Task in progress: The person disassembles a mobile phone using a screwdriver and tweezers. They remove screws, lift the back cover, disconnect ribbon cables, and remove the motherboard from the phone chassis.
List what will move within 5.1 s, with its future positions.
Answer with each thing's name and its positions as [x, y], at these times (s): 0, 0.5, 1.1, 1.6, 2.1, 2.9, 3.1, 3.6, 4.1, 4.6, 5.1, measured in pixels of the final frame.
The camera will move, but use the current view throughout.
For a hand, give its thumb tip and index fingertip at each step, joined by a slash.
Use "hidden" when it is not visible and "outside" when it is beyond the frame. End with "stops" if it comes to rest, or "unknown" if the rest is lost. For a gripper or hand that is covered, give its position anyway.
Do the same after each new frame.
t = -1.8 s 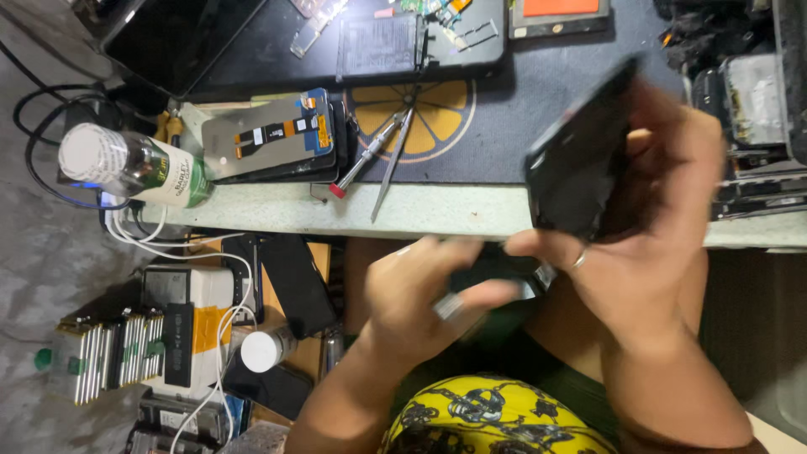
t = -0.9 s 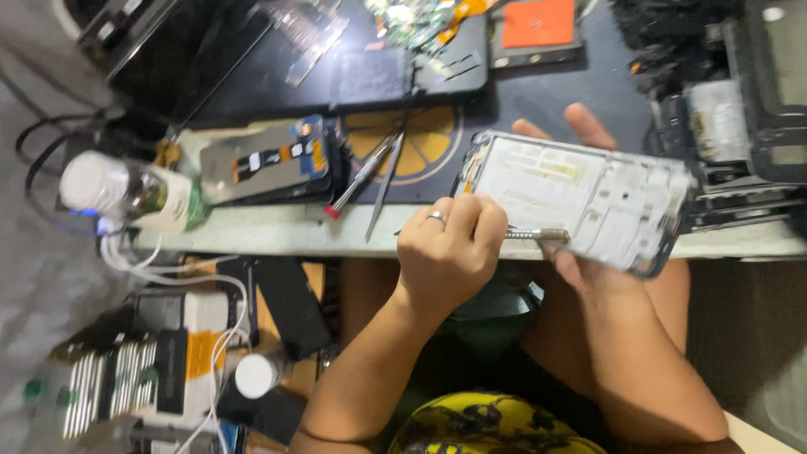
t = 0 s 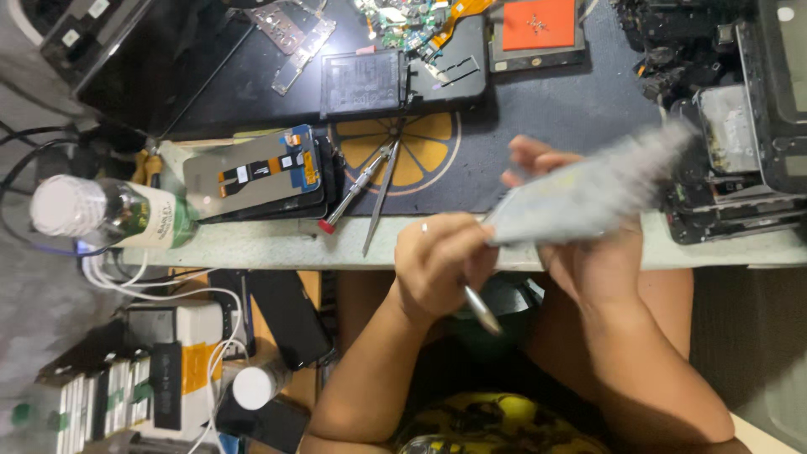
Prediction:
black and silver phone frame: [586, 192] [554, 155] hidden hidden hidden hidden hidden hidden hidden hidden hidden
silver craft knife: [474, 300] [478, 271] [491, 258] [501, 260] [516, 264] [522, 268] [513, 270] [411, 302] [450, 292] [463, 314] [489, 308]
open tablet chassis with blue circuit board: [782, 82] [782, 82] [782, 82] [782, 82] [782, 82] outside outside [539, 240] [523, 191] [522, 206] [513, 204]
left hand: [494, 230]/[486, 224] [506, 234]/[501, 195] [518, 208]/[510, 185] [519, 213]/[511, 195] [500, 232]/[526, 194] [511, 225]/[523, 203] [505, 223]/[518, 199] [401, 243]/[408, 216] [428, 261]/[442, 232] [468, 284]/[458, 266] [481, 279]/[481, 259]
right hand: [594, 176]/[551, 162] [543, 193]/[552, 150] outside outside outside outside outside [674, 323]/[644, 292] [656, 258]/[615, 215] [591, 282]/[592, 247] [608, 270]/[608, 247]

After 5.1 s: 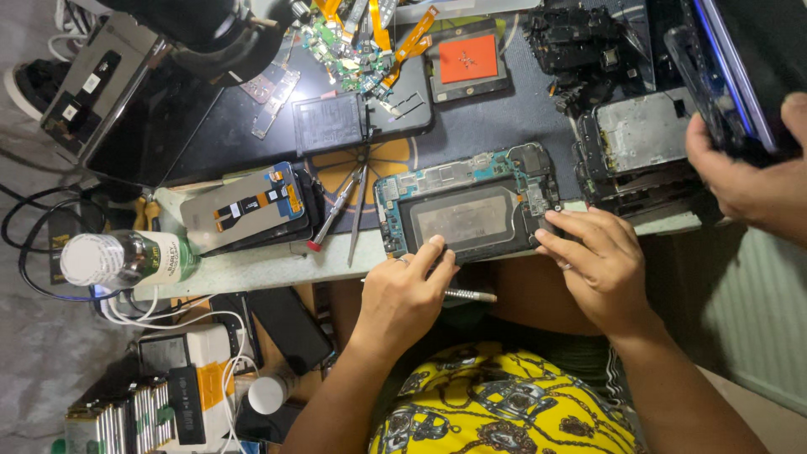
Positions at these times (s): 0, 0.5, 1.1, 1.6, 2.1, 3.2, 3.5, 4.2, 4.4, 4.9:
silver craft knife: [459, 294] [451, 321] hidden hidden hidden hidden hidden [361, 335] [347, 222] [348, 172]
left hand: [450, 271]/[447, 255] [438, 280]/[444, 269] [388, 298]/[377, 297] [358, 254]/[348, 252] [357, 258]/[346, 253] [357, 263]/[346, 251] [360, 267]/[348, 253] [390, 305]/[344, 289] [342, 250]/[332, 225] [336, 199]/[335, 172]
right hand: [546, 251]/[541, 233] [539, 252]/[543, 240] [542, 246]/[548, 249] [545, 253]/[560, 248] [515, 295]/[552, 245] [437, 307]/[428, 307] [494, 278]/[525, 226] [500, 313]/[506, 293] [445, 320]/[452, 321] [364, 293]/[346, 296]

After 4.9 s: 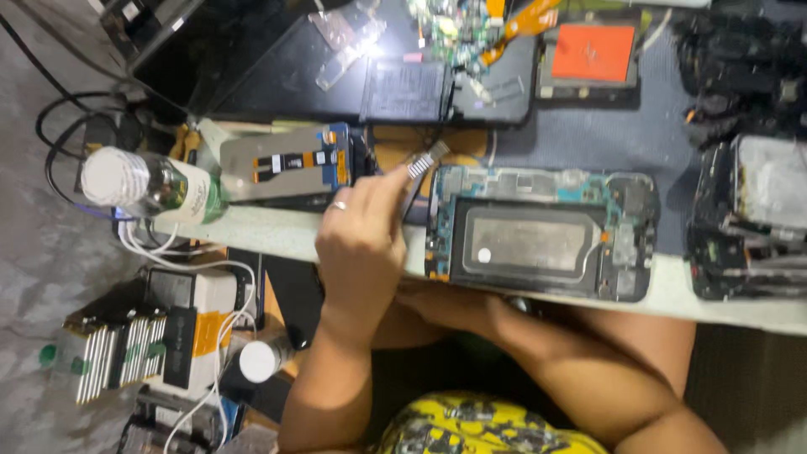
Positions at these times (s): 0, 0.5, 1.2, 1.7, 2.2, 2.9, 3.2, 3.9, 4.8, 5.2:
silver craft knife: [416, 169] [522, 162] [494, 169] stops
left hand: [395, 195]/[403, 168] [485, 178]/[495, 159] [404, 183]/[406, 178] [406, 167]/[403, 154] [410, 157]/[404, 138] [416, 165]/[410, 146] [408, 164]/[407, 144] [412, 170]/[410, 151] [412, 172]/[412, 161] [407, 179]/[407, 164]
right hand: [391, 293]/[372, 289] [411, 328]/[381, 314] [422, 335]/[418, 328] [422, 332]/[418, 328] [425, 334]/[415, 325] [417, 330]/[414, 326] [423, 333]/[419, 328] [420, 370]/[399, 348] [409, 282]/[401, 249] [409, 279]/[402, 247]

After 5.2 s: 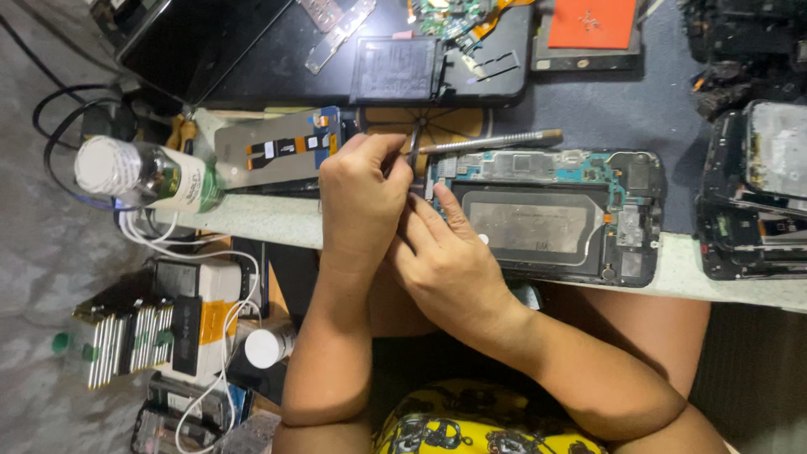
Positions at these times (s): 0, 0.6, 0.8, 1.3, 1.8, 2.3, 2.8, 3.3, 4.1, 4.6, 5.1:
silver screwdriver with red cap: hidden [417, 148] [423, 161] [444, 196] [469, 240] [477, 238] [471, 254] [444, 266] [442, 286] [433, 280] [448, 279]
left hand: [401, 152]/[402, 135] [409, 146]/[407, 126] [400, 147]/[397, 124] [466, 217]/[464, 191] [472, 220]/[458, 194] [479, 215]/[470, 194] [463, 260]/[465, 244] [436, 272]/[438, 255] [431, 296]/[434, 277] [427, 286]/[422, 273] [410, 289]/[406, 275]
right hand: [405, 257]/[399, 224] [447, 217]/[470, 155] [457, 204]/[499, 138] [481, 225]/[487, 205] [486, 225]/[490, 202] [495, 208]/[495, 193] [479, 253]/[485, 244] [454, 272]/[459, 261] [450, 293]/[458, 282] [440, 296]/[448, 277] [453, 279]/[460, 272]

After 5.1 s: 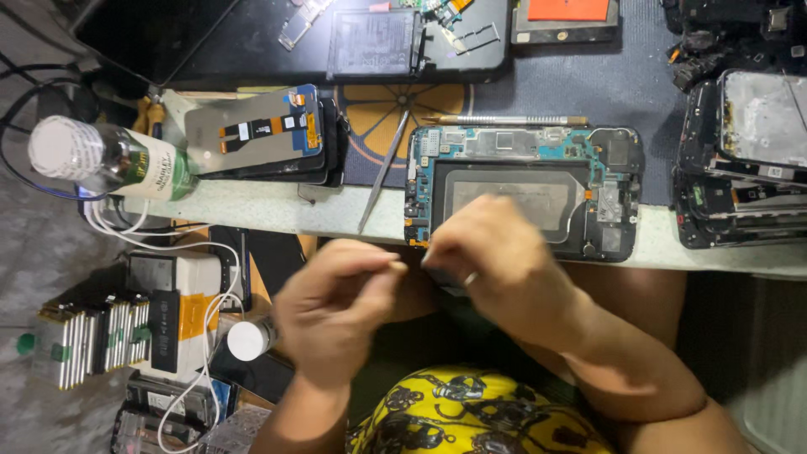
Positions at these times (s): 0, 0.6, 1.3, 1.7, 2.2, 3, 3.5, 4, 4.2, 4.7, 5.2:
silver screwdriver with red cap: [429, 259] [392, 201] [358, 147] [355, 238] [390, 244] [441, 254] [339, 173] [403, 103] [390, 113] [358, 140] [375, 139]
left hand: [390, 271]/[385, 256] [336, 243]/[332, 229] [335, 237]/[331, 221] [347, 243]/[337, 230] [419, 282]/[408, 269] [416, 273]/[418, 254] [367, 175]/[325, 146] [421, 101]/[387, 71] [411, 113]/[374, 83] [386, 137]/[351, 110] [402, 140]/[369, 118]
right hand: [434, 258]/[441, 251] [421, 193]/[409, 184] [380, 160]/[380, 157] [376, 234]/[360, 207] [441, 288]/[432, 271] [479, 261]/[473, 240] [461, 260]/[481, 176] [451, 263]/[460, 172] [447, 263]/[458, 173] [446, 255]/[456, 156] [447, 254]/[461, 151]

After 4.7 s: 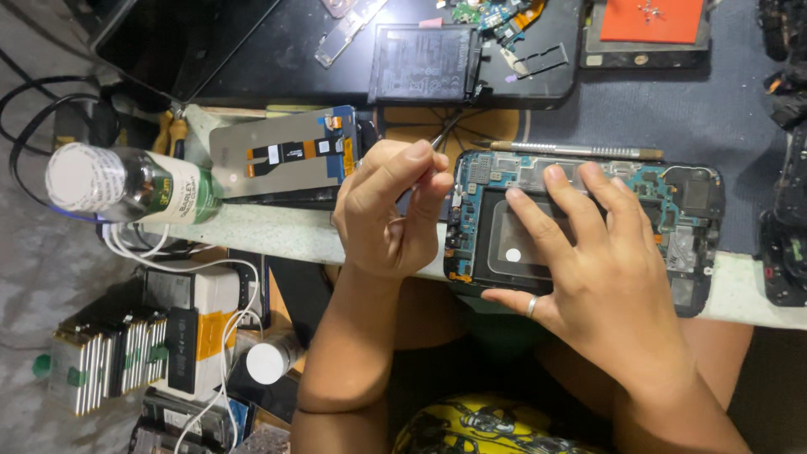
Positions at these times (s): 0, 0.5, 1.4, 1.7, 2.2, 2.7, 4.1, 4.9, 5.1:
silver screwdriver with red cap: [419, 180] [438, 181] [475, 182] hidden hidden hidden [464, 172] [458, 173] [452, 167]
left hand: [447, 175]/[416, 151] [466, 181]/[438, 161] [476, 180]/[463, 157] [487, 184]/[464, 156] [488, 192]/[458, 161] [481, 177]/[460, 157] [466, 168]/[461, 150] [465, 172]/[457, 147] [462, 167]/[447, 136]
right hand: [494, 294]/[517, 193] [494, 293]/[521, 187] [498, 292]/[523, 186] [496, 291]/[523, 187] [492, 292]/[522, 185] [494, 292]/[523, 185] [489, 295]/[517, 184] [476, 296]/[513, 183] [478, 291]/[512, 184]

